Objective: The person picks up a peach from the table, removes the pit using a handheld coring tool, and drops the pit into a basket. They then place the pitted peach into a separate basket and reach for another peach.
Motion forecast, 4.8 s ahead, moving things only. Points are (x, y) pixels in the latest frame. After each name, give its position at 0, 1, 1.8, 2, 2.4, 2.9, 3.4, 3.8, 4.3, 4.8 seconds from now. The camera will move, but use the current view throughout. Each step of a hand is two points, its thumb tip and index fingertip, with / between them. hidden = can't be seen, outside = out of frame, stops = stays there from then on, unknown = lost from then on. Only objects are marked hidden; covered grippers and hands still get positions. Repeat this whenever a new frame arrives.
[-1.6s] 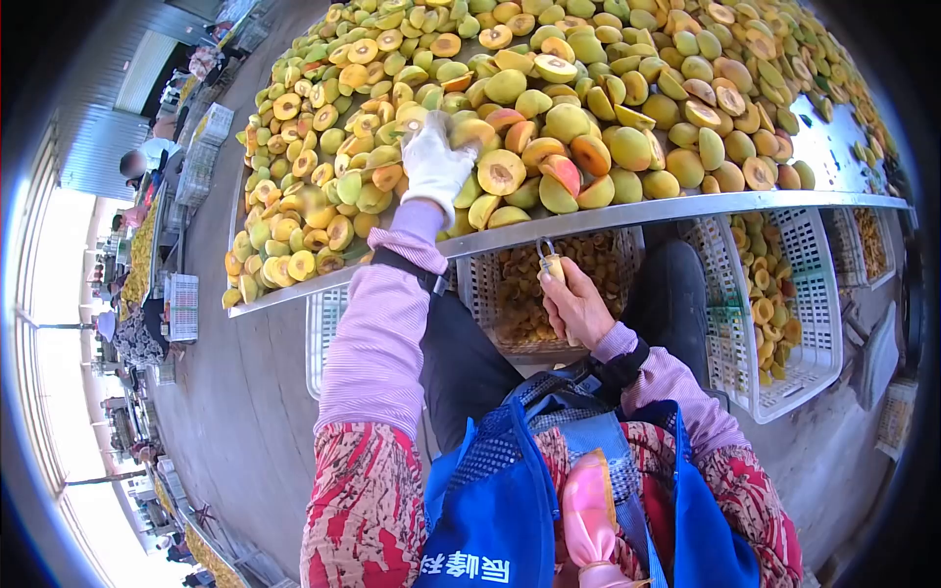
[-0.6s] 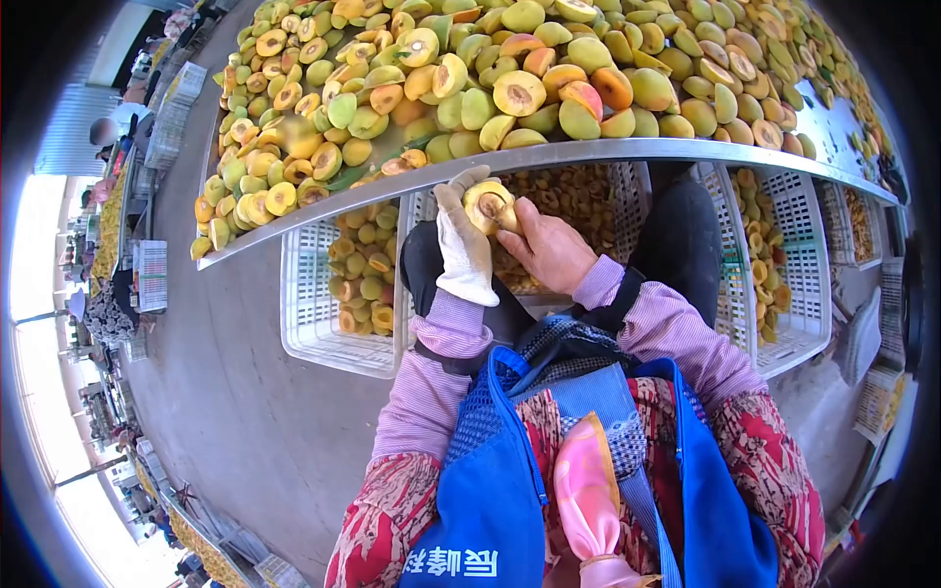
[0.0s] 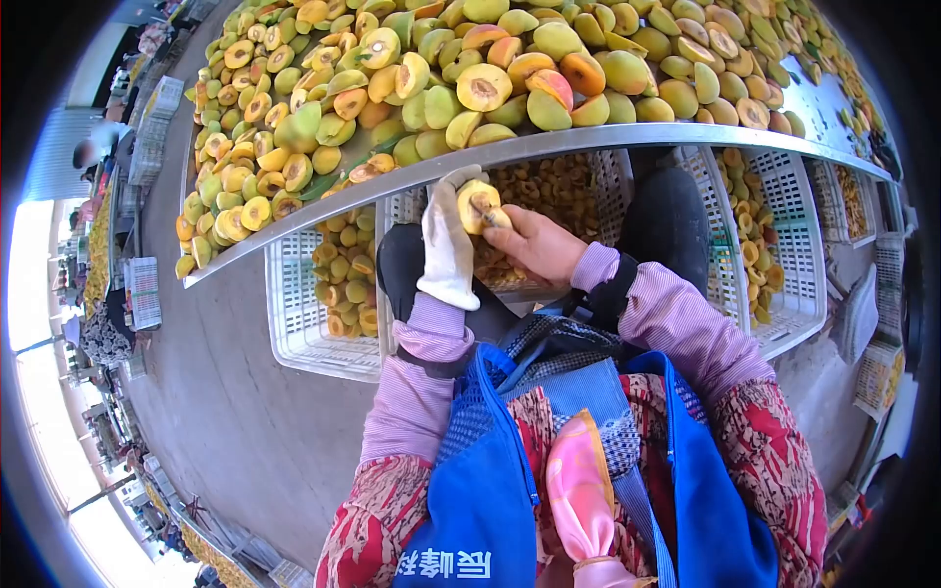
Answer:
coring tool with wooden handle: (496, 216) (510, 266) (501, 263) (508, 261) (517, 258) (533, 196) (518, 217) (502, 222) (500, 225) (487, 234)
yellow peach half: (478, 206) (489, 246) (454, 218) hidden hidden hidden hidden hidden hidden hidden
yellow-green peach half: hidden hidden hidden hidden hidden (447, 144) (478, 217) (476, 211) (479, 216) (468, 224)
left hand: (434, 186)/(473, 177) (512, 224)/(514, 234) (405, 190)/(434, 194) (300, 211)/(284, 203) (452, 108)/(440, 85) (422, 134)/(437, 125) (444, 197)/(481, 186) (472, 200)/(476, 181) (463, 196)/(478, 188) (421, 196)/(466, 202)
right hand: (487, 237)/(493, 230) (511, 278)/(533, 296) (520, 254)/(526, 292) (536, 286)/(537, 281) (516, 280)/(527, 261) (515, 223)/(525, 195) (509, 240)/(520, 228) (496, 247)/(517, 232) (497, 250)/(515, 230) (501, 265)/(504, 237)

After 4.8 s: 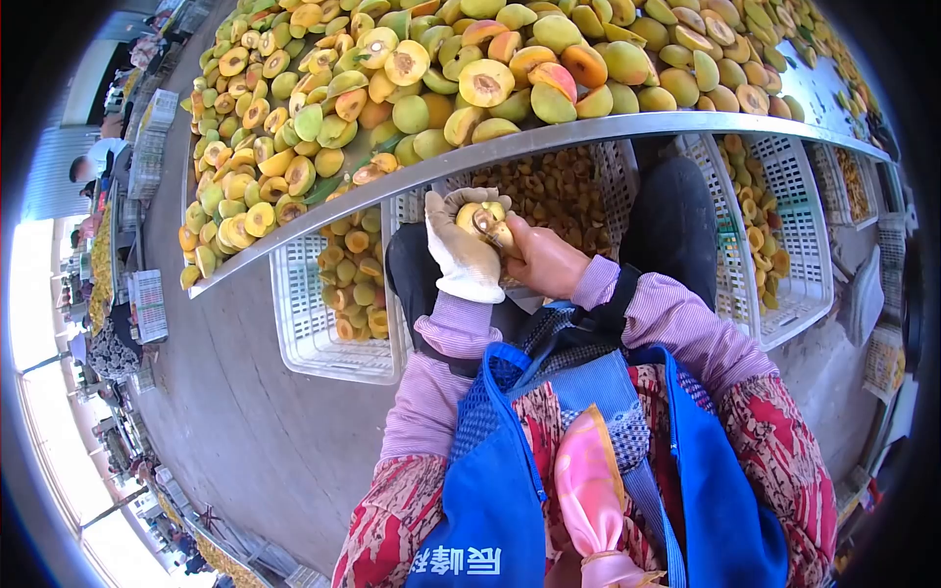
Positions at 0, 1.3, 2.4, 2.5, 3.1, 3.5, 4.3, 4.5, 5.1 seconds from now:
coring tool with wooden handle: (497, 229) (519, 241) (540, 208) (523, 221) (494, 211) (486, 224) (499, 248) (504, 256) (513, 247)
large yellow peach half: (487, 82) (487, 82) (442, 156) (454, 188) (472, 205) (460, 216) (483, 235) (489, 234) (472, 208)
left hand: (429, 194)/(474, 198) (413, 193)/(449, 187) (443, 150)/(440, 135) (459, 181)/(459, 164) (418, 187)/(464, 172) (392, 197)/(459, 186) (445, 187)/(497, 203) (466, 208)/(503, 207) (419, 184)/(461, 178)
right hand: (512, 260)/(514, 232) (537, 259)/(543, 244) (532, 233)/(541, 228) (521, 244)/(531, 233) (492, 235)/(508, 213) (491, 255)/(501, 230) (513, 291)/(512, 277) (510, 293)/(505, 285) (524, 263)/(533, 248)

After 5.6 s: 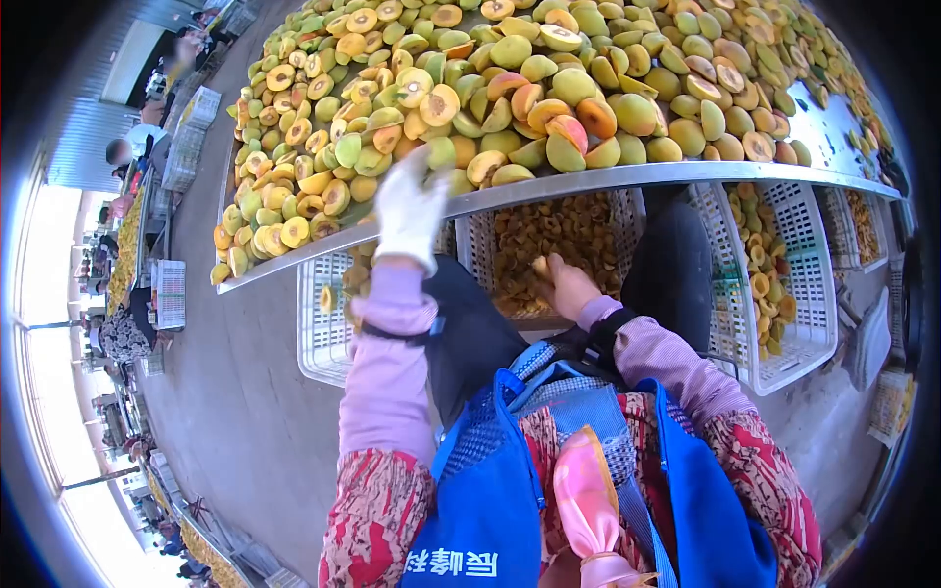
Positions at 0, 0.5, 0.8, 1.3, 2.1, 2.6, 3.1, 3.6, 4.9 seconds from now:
coring tool with wooden handle: (541, 266) (526, 248) (510, 262) (494, 252) (509, 284) (517, 270) (532, 245) hidden (489, 261)
yellow peach half: (487, 168) (457, 204) (475, 242) (480, 238) (501, 260) (508, 252) (480, 252) hidden hidden
green peach half: (438, 153) (438, 153) (438, 153) (438, 153) (438, 153) (438, 153) (438, 153) hidden (474, 245)
left hand: (455, 176)/(437, 162) (432, 200)/(441, 189) (437, 227)/(471, 214) (449, 221)/(474, 215) (495, 240)/(500, 237) (497, 228)/(504, 227) (442, 236)/(457, 236) (450, 150)/(416, 137) (424, 226)/(475, 225)
right hand: (540, 289)/(548, 275) (516, 273)/(532, 257) (505, 285)/(524, 267) (489, 273)/(506, 257) (508, 314)/(508, 301) (533, 292)/(532, 274) (543, 263)/(552, 248) (540, 313)/(546, 305) (487, 283)/(501, 268)

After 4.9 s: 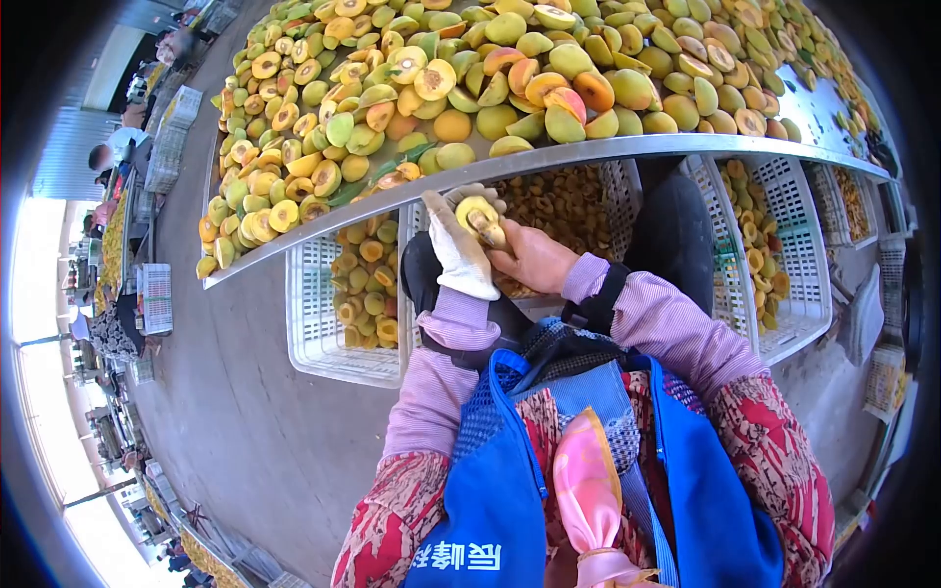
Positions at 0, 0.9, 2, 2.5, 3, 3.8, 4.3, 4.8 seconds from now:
coring tool with wooden handle: (491, 232) (531, 244) (532, 197) (542, 209) (521, 247) (506, 235) (521, 246) (528, 259)
yellow peach half: (434, 79) (434, 79) (494, 218) (529, 234) (485, 217) (494, 222) (514, 229) hidden
left hand: (424, 197)/(477, 195) (390, 193)/(369, 182) (472, 191)/(482, 179) (506, 210)/(525, 198) (449, 192)/(478, 192) (465, 186)/(495, 201) (504, 197)/(519, 205) (351, 211)/(343, 212)
right hand: (490, 255)/(503, 240) (545, 271)/(555, 277) (524, 220)/(535, 184) (539, 226)/(552, 210) (515, 273)/(529, 253) (511, 264)/(502, 235) (529, 278)/(525, 259) (549, 293)/(546, 274)

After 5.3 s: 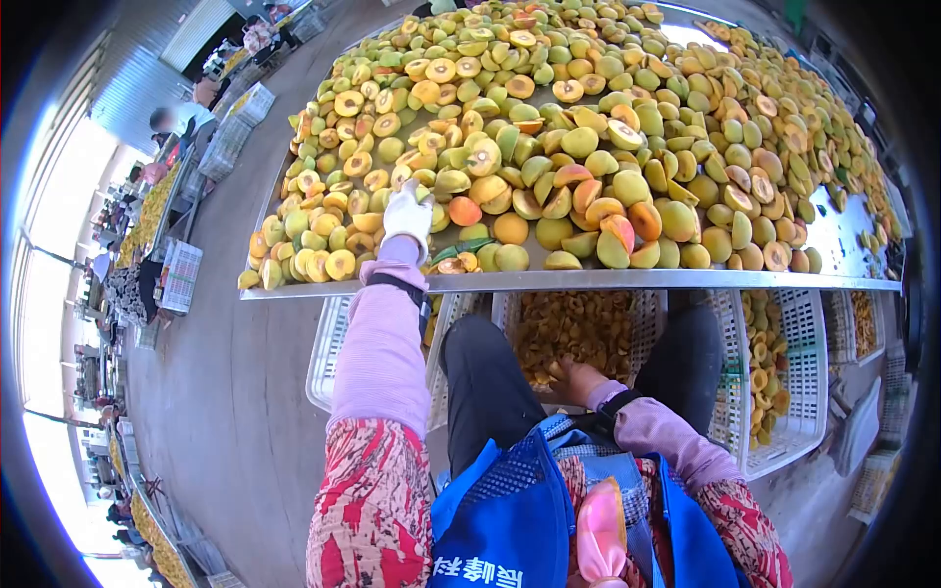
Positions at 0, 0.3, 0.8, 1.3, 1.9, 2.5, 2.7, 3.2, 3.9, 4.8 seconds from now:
coring tool with wooden handle: (556, 369) (540, 328) (541, 331) (533, 331) (531, 331) (545, 325) (534, 334) (534, 329) (538, 328) (551, 365)
pale green peach half: (419, 193) (449, 256) (524, 318) (522, 316) (517, 317) (527, 314) (514, 319) (516, 322) (521, 320) (544, 345)
left hand: (431, 198)/(411, 181) (421, 241)/(454, 238) (504, 302)/(523, 296) (496, 293)/(521, 293) (495, 298)/(513, 295) (512, 312)/(518, 289) (502, 310)/(512, 292) (483, 302)/(516, 298) (479, 294)/(523, 299) (542, 322)/(563, 337)
right hand: (549, 385)/(561, 365) (533, 348)/(541, 350) (533, 350)/(549, 338) (523, 347)/(537, 340) (526, 352)/(539, 334) (536, 350)/(541, 339) (524, 356)/(530, 348) (529, 348)/(547, 334) (532, 353)/(537, 339) (545, 390)/(545, 387)

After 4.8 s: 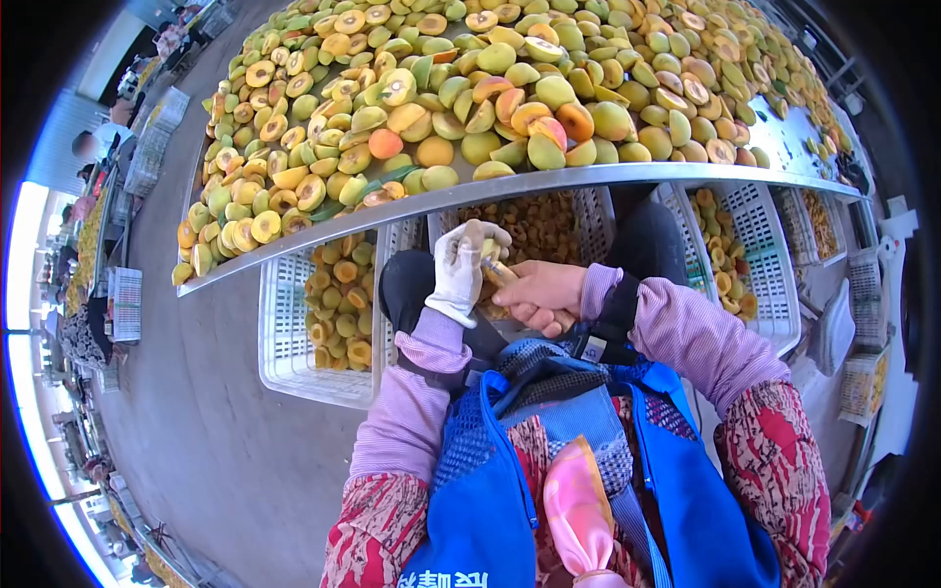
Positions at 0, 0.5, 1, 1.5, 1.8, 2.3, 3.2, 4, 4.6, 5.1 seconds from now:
coring tool with wooden handle: (500, 273) (497, 267) (500, 240) (504, 205) (502, 221) (481, 244) (463, 250) (494, 281) (520, 277) (510, 303)
small yellow peach half: hidden hidden hidden (452, 207) (468, 234) (463, 230) (446, 235) (480, 259) (500, 249) hidden
left hand: (481, 224)/(507, 243) (429, 222)/(472, 224) (335, 182)/(313, 184) (452, 225)/(445, 167) (434, 216)/(467, 203) (438, 212)/(459, 202) (411, 215)/(440, 216) (476, 234)/(489, 244) (472, 214)/(502, 228) (295, 209)/(274, 201)
right hand: (499, 301)/(499, 300) (508, 287)/(512, 265) (518, 318)/(523, 311) (487, 218)/(486, 225) (482, 245)/(487, 241) (478, 266)/(492, 248) (464, 269)/(476, 250) (497, 314)/(507, 315) (527, 305)/(544, 307) (509, 318)/(512, 302)

